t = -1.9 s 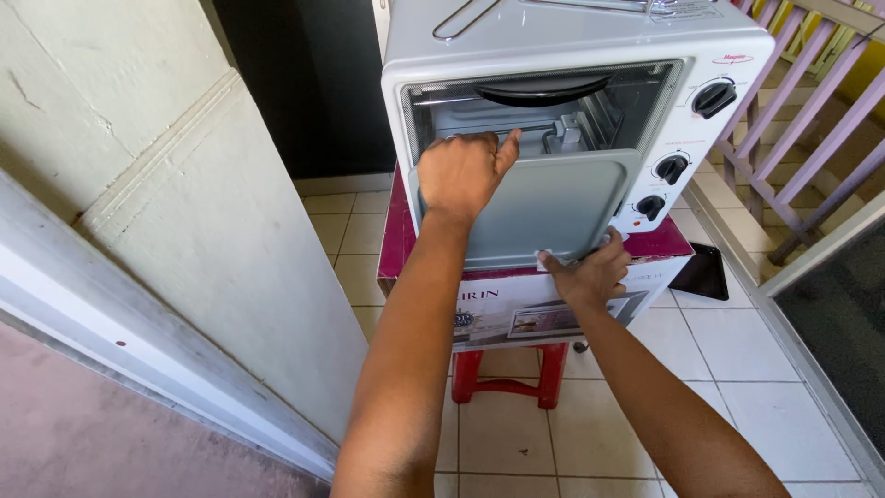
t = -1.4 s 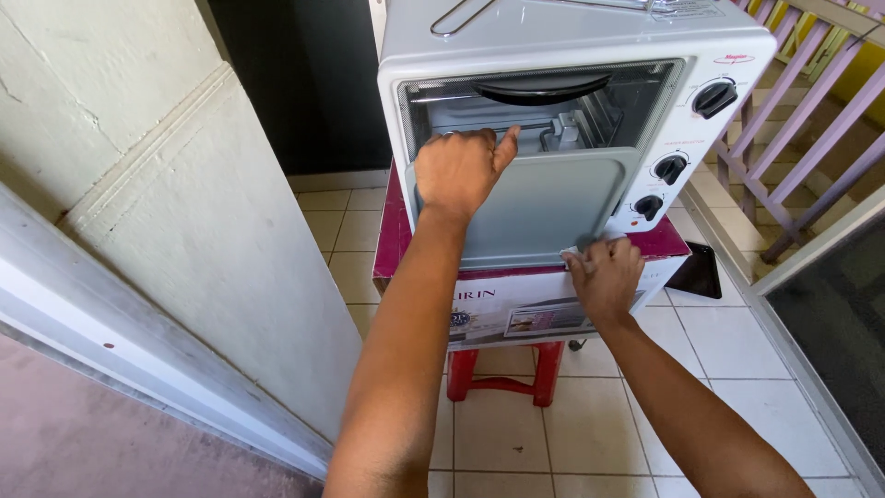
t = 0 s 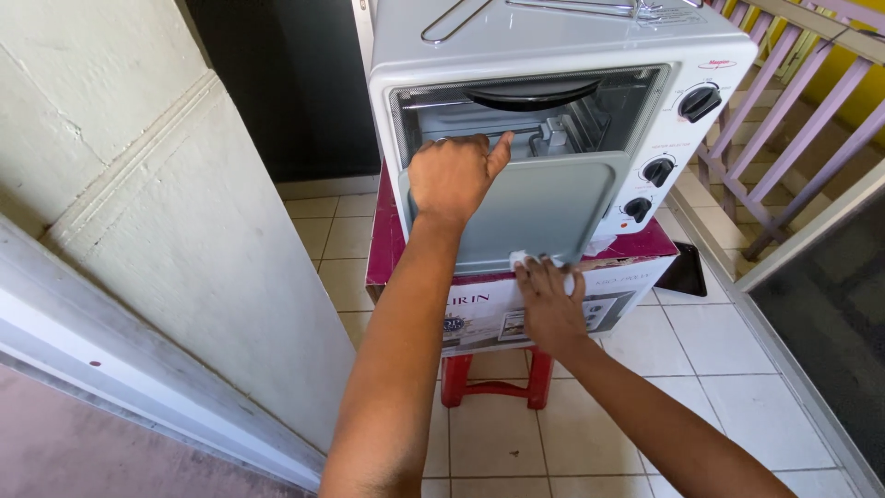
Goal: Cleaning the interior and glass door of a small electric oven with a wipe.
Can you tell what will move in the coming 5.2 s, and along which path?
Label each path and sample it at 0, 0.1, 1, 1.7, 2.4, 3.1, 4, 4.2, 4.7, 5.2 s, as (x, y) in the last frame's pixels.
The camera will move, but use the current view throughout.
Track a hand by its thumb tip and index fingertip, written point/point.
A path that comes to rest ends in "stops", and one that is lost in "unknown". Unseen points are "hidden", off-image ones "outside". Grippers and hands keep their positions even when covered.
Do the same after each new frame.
white wipe: (534, 261) (506, 265) (484, 266) (533, 260) (539, 258) (532, 261) (584, 213) (600, 175) (579, 230) (575, 214)
left hand: (511, 134)/(476, 166) (510, 135)/(476, 169) (507, 136)/(475, 170) (511, 140)/(476, 169) (496, 177)/(459, 179) (476, 158)/(457, 164) (480, 158)/(458, 168) (478, 156)/(457, 168) (463, 148)/(453, 166) (460, 149)/(453, 166)
right hand: (539, 308)/(523, 261) (509, 316)/(489, 269) (491, 320)/(478, 276) (529, 301)/(515, 263) (543, 302)/(525, 261) (528, 306)/(518, 267) (570, 282)/(565, 218) (570, 252)/(588, 178) (562, 295)/(566, 232) (555, 279)/(559, 216)

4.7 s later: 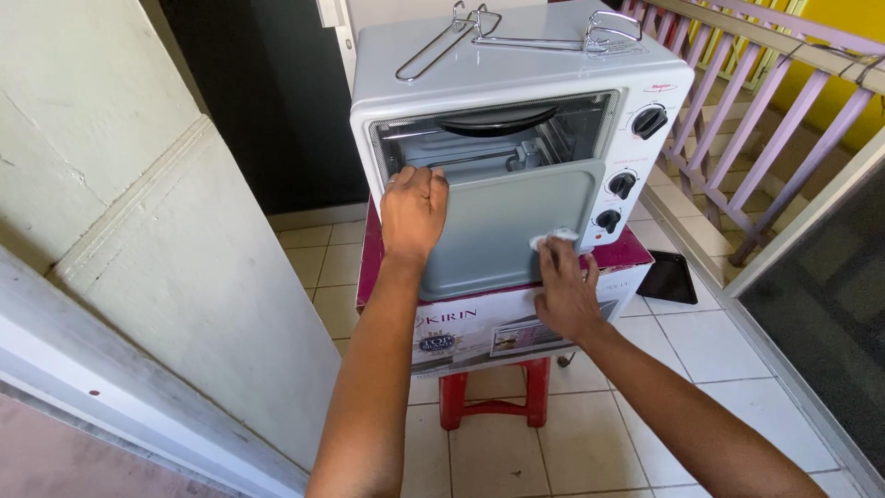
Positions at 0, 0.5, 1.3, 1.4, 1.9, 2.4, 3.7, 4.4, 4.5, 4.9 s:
white wipe: (555, 239) (549, 225) (537, 214) (529, 247) (524, 190) (507, 269) (488, 193) (473, 215) (467, 196) (472, 264)
right hand: (544, 302)/(543, 243) (536, 287)/(534, 228) (511, 263)/(524, 218) (508, 294)/(518, 251) (495, 245)/(509, 197) (493, 314)/(497, 272) (464, 245)/(476, 193) (456, 272)/(461, 222) (446, 253)/(453, 200) (464, 311)/(464, 272)

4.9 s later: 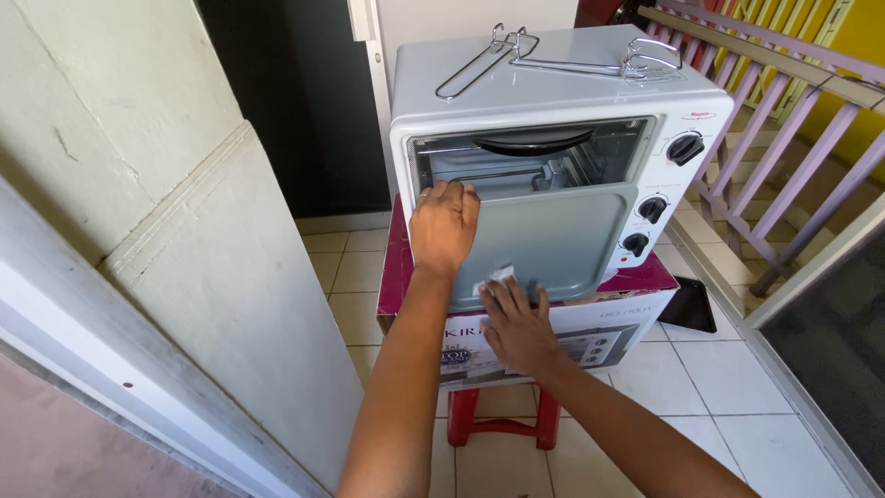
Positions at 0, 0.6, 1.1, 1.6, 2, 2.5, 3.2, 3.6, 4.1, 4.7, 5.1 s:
white wipe: (494, 279) (491, 212) (503, 280) (487, 210) (524, 286) (581, 202) (548, 206) (599, 208) (580, 245) (489, 227) (488, 297)
right hand: (484, 327)/(485, 287) (468, 279)/(467, 229) (500, 321)/(495, 284) (463, 276)/(462, 228) (522, 333)/(510, 287) (531, 235)/(580, 195) (529, 260)/(525, 202) (564, 259)/(603, 201) (545, 296)/(588, 244) (460, 291)/(465, 258) (504, 346)/(474, 303)

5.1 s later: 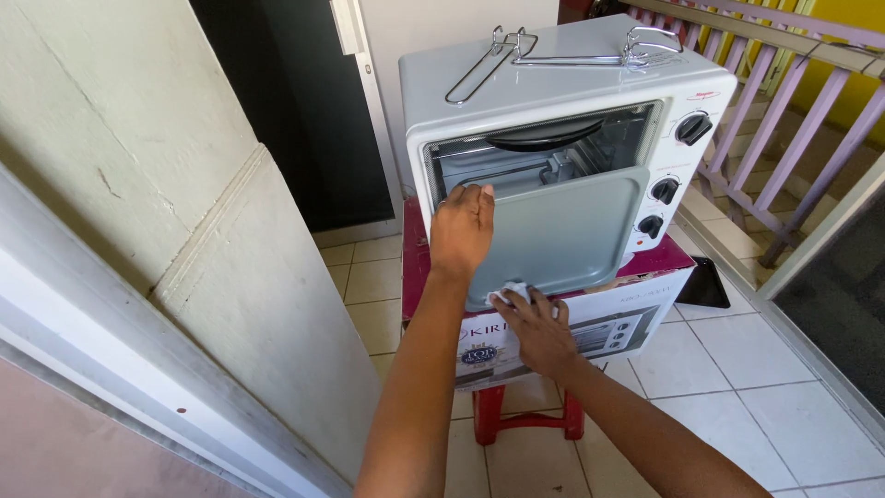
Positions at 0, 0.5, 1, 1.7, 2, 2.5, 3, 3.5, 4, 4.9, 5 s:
white wipe: (509, 292) (596, 277) (490, 295) (584, 280) (503, 295) (493, 243) (566, 202) (608, 230) (622, 161) (603, 177) (590, 180)
right hand: (529, 339)/(496, 299) (602, 329)/(583, 281) (490, 345)/(477, 304) (576, 325)/(572, 283) (503, 335)/(494, 301) (465, 293)/(472, 256) (550, 250)/(562, 202) (589, 284)/(607, 232) (604, 228)/(608, 173) (611, 211)/(605, 181) (599, 214)/(594, 183)

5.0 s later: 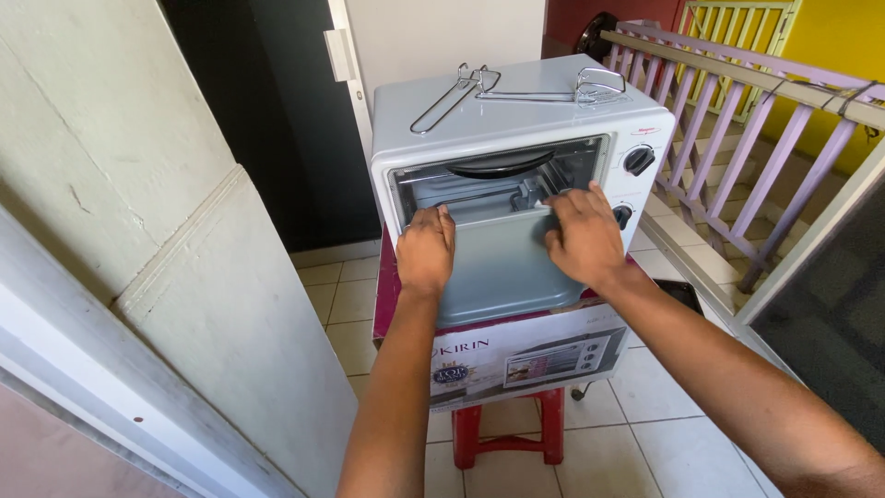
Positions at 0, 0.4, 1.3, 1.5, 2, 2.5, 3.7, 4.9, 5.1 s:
white wipe: (545, 202) (458, 218) (476, 227) (481, 228) (461, 232) (547, 211) (552, 212) (575, 212) (531, 219)
right hand: (555, 234)/(549, 204) (472, 235)/(463, 215) (486, 246)/(479, 230) (487, 224)/(484, 207) (462, 233)/(460, 220) (548, 207)/(547, 202) (554, 209)/(553, 205) (580, 211)/(576, 207) (540, 221)/(535, 215)

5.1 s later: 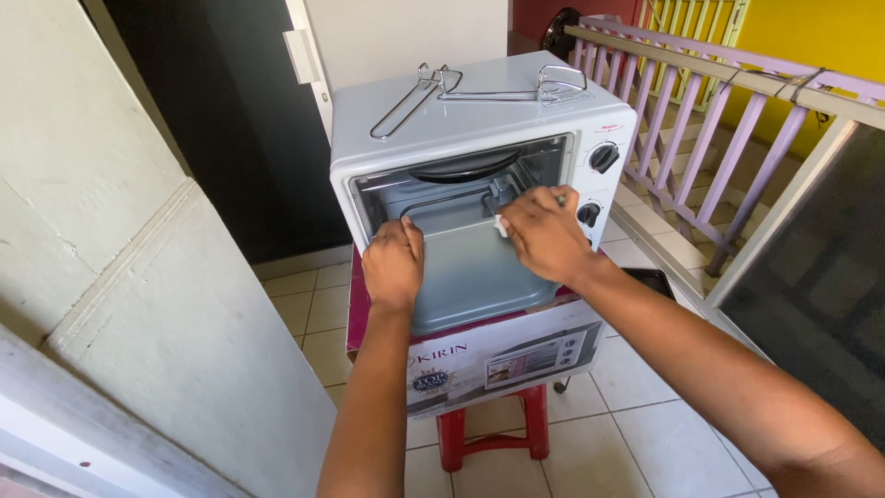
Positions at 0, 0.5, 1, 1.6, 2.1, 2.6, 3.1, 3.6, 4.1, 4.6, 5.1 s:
white wipe: (501, 224) (450, 239) (563, 210) (552, 202) (465, 228) (450, 235) (520, 225) (410, 252) (527, 214) (465, 222) (503, 221)
left hand: (408, 218)/(405, 237) (406, 220)/(406, 241) (405, 220)/(405, 240) (375, 252)/(378, 268) (403, 301)/(413, 316) (402, 226)/(418, 244) (390, 229)/(416, 248) (384, 229)/(417, 253) (381, 224)/(413, 239) (416, 215)/(411, 241) (414, 211)/(409, 237)
right hand: (509, 226)/(504, 219) (460, 242)/(446, 229) (571, 210)/(562, 202) (559, 204)/(560, 201) (478, 235)/(477, 227) (464, 241)/(463, 230) (534, 224)/(525, 218) (423, 253)/(402, 235) (545, 220)/(530, 204) (479, 231)/(467, 217) (506, 224)/(494, 209)

